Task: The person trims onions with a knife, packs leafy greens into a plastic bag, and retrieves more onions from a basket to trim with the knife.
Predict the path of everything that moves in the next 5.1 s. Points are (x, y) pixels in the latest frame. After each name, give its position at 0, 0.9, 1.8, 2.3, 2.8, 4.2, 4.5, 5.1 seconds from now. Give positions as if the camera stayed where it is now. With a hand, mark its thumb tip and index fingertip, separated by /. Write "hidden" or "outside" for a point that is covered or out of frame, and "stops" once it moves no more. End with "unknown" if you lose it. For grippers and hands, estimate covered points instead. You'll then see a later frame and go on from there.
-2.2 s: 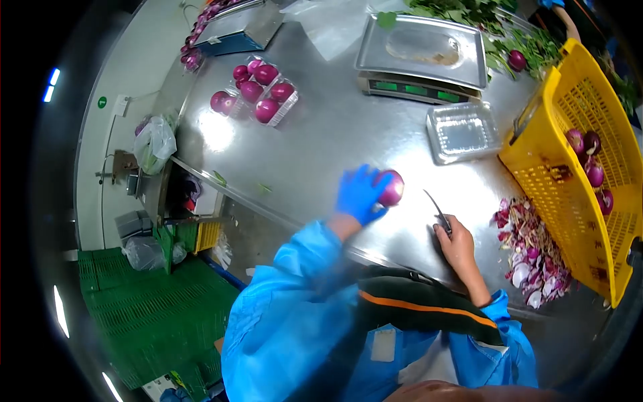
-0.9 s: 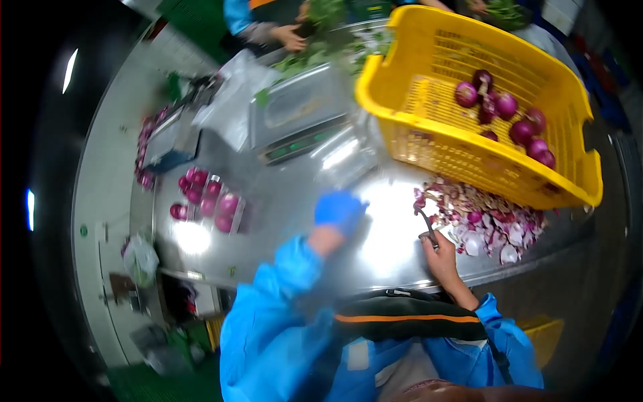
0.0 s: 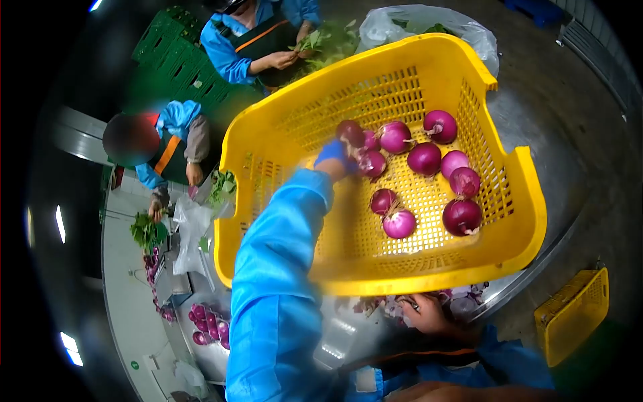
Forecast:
curved paring knife: (410, 303) (372, 321) (329, 365) (347, 352) (348, 346) (353, 344) (376, 316) (348, 329)
red onion: (351, 151) (281, 274) (323, 355) (323, 355) (320, 351) (333, 338) (328, 341) (336, 333)
left hand: (360, 161)/(349, 149) (238, 311)/(285, 265) (291, 373)/(326, 344) (291, 370)/(330, 345) (295, 373)/(326, 338) (335, 359)/(321, 330) (324, 368)/(318, 332) (345, 357)/(318, 323)
right hand: (403, 304)/(404, 295) (380, 329)/(376, 317) (350, 363)/(341, 360) (363, 347)/(350, 341) (365, 343)/(353, 336) (361, 346)/(360, 345) (386, 328)/(384, 320) (347, 347)/(350, 335)

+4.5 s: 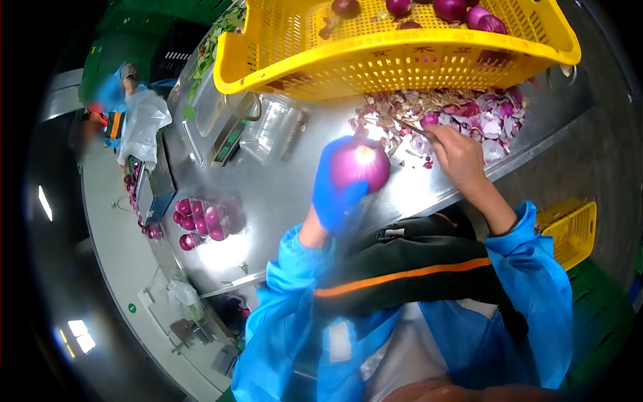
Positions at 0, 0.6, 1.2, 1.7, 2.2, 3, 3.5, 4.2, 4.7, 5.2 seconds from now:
curved paring knife: (419, 132) (399, 129) (409, 143) (425, 148) hidden hidden (489, 90) (509, 117) (519, 134) (558, 84)
red onion: (360, 167) (368, 159) (350, 193) (344, 197) stops
dark red onion: (450, 8) (450, 8) (450, 8) (450, 8) (450, 8) (453, 14) outside (385, 180) (492, 144) (551, 92)
left hand: (368, 190)/(353, 145) (387, 182)/(356, 128) (363, 209)/(346, 168) (324, 33)/(327, 8) outside (452, 12)/(460, 5) outside (373, 196)/(388, 137) (498, 174)/(491, 109) outside
right hand: (430, 149)/(429, 136) (398, 155)/(399, 140) (406, 172)/(407, 166) (421, 152)/(425, 142) (442, 128)/(439, 113) (448, 133)/(446, 126) (482, 99)/(479, 83) (453, 131)/(449, 120) (515, 149)/(497, 121) (548, 92)/(557, 90)

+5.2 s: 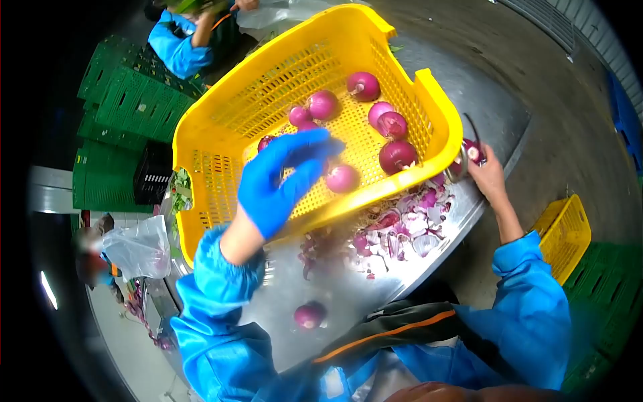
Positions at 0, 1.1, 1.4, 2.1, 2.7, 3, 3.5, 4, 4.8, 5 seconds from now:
curved paring knife: (476, 141) (447, 229) (364, 252) (344, 257) (333, 268) (319, 289) (335, 284) (341, 279) (340, 285) (317, 304)
dark red onion: (471, 153) (456, 155) stops
pale purple onion: (381, 115) (300, 114) (268, 241) (282, 331) (316, 316) (309, 310) (307, 298) (312, 309) (320, 312) (303, 321)
left hand: (318, 166)/(323, 135) (310, 123)/(299, 100) (256, 262)/(262, 200) (289, 350)/(283, 299) (316, 324)/(307, 276) (283, 294)/(326, 282) (322, 306)/(297, 274) (328, 318)/(305, 282) (319, 319)/(298, 299) (313, 334)/(305, 320)
right hand: (465, 158)/(478, 145) (448, 222)/(447, 214) (372, 256)/(362, 242) (349, 262)/(341, 252) (329, 275)/(332, 264) (322, 306)/(318, 276) (338, 291)/(340, 282) (357, 281)/(346, 271) (332, 305)/(332, 290) (316, 321)/(305, 297)

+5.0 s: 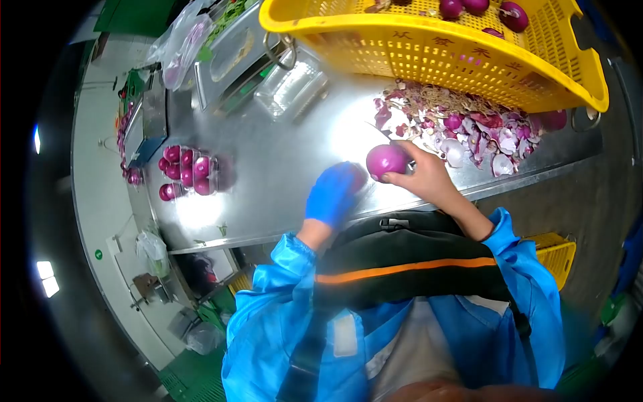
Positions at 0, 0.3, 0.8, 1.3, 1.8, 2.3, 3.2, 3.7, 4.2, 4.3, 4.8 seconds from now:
curved paring knife: (402, 154) (376, 165) (351, 150) (329, 159) (340, 143) (363, 150) (436, 145) (478, 134) (481, 135) (494, 132) (494, 145)
clear plastic tray: (368, 183) (368, 183) (298, 177) (222, 137) (188, 123) stops
clear plastic tray: (291, 85) (291, 85) (291, 85) (291, 85) (291, 85) (294, 86) (356, 175) stops
red onion: (354, 178) (333, 192) (285, 186) (226, 142) (189, 127) stops
pale purple onion: (387, 163) (355, 173) (303, 164) (216, 129) (182, 118) stops
red onion: (476, 4) (476, 4) (476, 4) (476, 4) (476, 4) (476, 4) (476, 4) (474, 1) (473, 4) outside (510, 37)
left hand: (353, 196)/(355, 173) (324, 198)/(320, 179) (282, 184)/(280, 177) (236, 145)/(234, 151) (234, 99)/(226, 90) (298, 114)/(294, 114) (425, 37)/(440, 4) (475, 2)/outside (476, 9)/outside (492, 8)/outside (559, 30)/(543, 23)
right hand: (386, 175)/(392, 138) (370, 176)/(371, 149) (355, 165)/(355, 151) (330, 170)/(330, 160) (335, 156)/(337, 156) (361, 164)/(364, 161) (430, 147)/(431, 145) (477, 139)/(474, 131) (478, 139)/(475, 136) (490, 138)/(488, 135) (489, 149)/(488, 145)

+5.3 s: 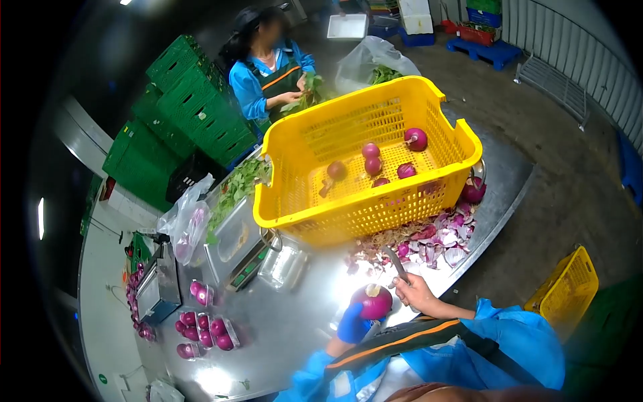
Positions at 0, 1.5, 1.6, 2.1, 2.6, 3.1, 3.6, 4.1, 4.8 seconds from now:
curved paring knife: (399, 267) (391, 278) (391, 278) (390, 277) (389, 275) (390, 275) (389, 275) (389, 277) (414, 209)
left hand: (360, 303)/(373, 287) (369, 303)/(382, 300) (368, 303)/(381, 301) (373, 303)/(384, 299) (371, 300)/(382, 291) (366, 303)/(374, 292) (364, 320)/(366, 295) (371, 309)/(375, 296) (364, 304)/(371, 292)
right hand: (395, 281)/(394, 287) (385, 293)/(386, 291) (385, 292)/(386, 291) (385, 291)/(386, 290) (383, 289)/(384, 289) (387, 290)/(388, 290) (387, 291)/(389, 292) (385, 292)/(387, 292) (404, 222)/(403, 217)

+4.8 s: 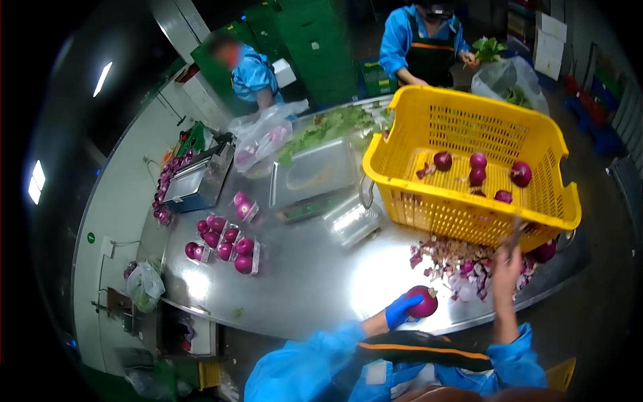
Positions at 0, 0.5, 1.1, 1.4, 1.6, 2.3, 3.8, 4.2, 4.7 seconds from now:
curved paring knife: (513, 239) (447, 279) (442, 284) (446, 282) (453, 278) (443, 282) (455, 279) (447, 282) (459, 284)
red onion: (421, 301) (422, 298) (424, 306) (426, 307) (428, 307) (430, 283) (434, 290) (436, 281) (436, 282)
left hand: (420, 301)/(426, 292) (416, 295)/(426, 290) (421, 305)/(428, 295) (421, 304)/(431, 296) (423, 301)/(434, 293) (422, 267)/(434, 264) (432, 287)/(437, 273) (441, 290)/(434, 261) (441, 289)/(434, 261)
right hand: (500, 246)/(500, 240) (439, 291)/(440, 287) (432, 299)/(436, 294) (436, 294)/(440, 292) (441, 288)/(444, 290) (455, 292)/(458, 282) (451, 289)/(448, 285) (454, 294)/(460, 285) (462, 294)/(468, 279)

